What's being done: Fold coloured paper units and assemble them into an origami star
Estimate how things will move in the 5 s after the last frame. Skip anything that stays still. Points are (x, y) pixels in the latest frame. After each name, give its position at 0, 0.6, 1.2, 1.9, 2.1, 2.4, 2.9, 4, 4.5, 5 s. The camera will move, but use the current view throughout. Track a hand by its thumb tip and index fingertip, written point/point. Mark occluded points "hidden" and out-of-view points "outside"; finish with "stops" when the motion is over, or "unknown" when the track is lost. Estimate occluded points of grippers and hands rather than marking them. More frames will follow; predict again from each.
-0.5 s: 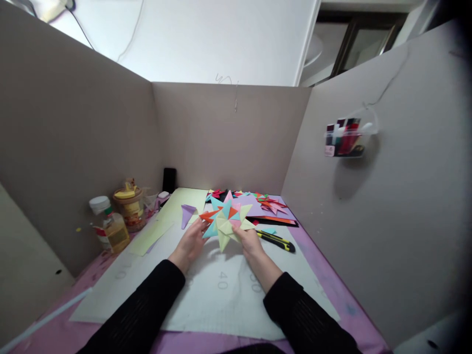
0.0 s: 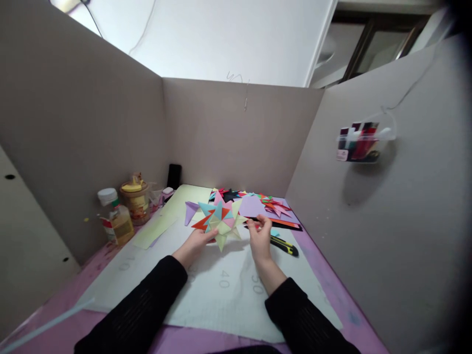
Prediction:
multicoloured origami star: (220, 220) (227, 228) (226, 225) (225, 230) (225, 230) (225, 230) (226, 231) (228, 231) stops
left hand: (220, 230)/(221, 225) (221, 234)/(227, 231) (221, 232)/(224, 230) (219, 235)/(225, 231) (219, 236)/(226, 231) (219, 235)/(226, 229) (219, 236)/(226, 231) (212, 241)/(227, 229) (213, 241)/(226, 229) (216, 241)/(226, 231)
right hand: (248, 221)/(254, 216) (239, 232)/(236, 233) (239, 240)/(231, 240) (234, 239)/(229, 241) (234, 237)/(228, 239) (234, 236)/(228, 236) (238, 233)/(228, 231) (239, 233)/(236, 231) (236, 231)/(237, 231) (236, 229)/(237, 231)

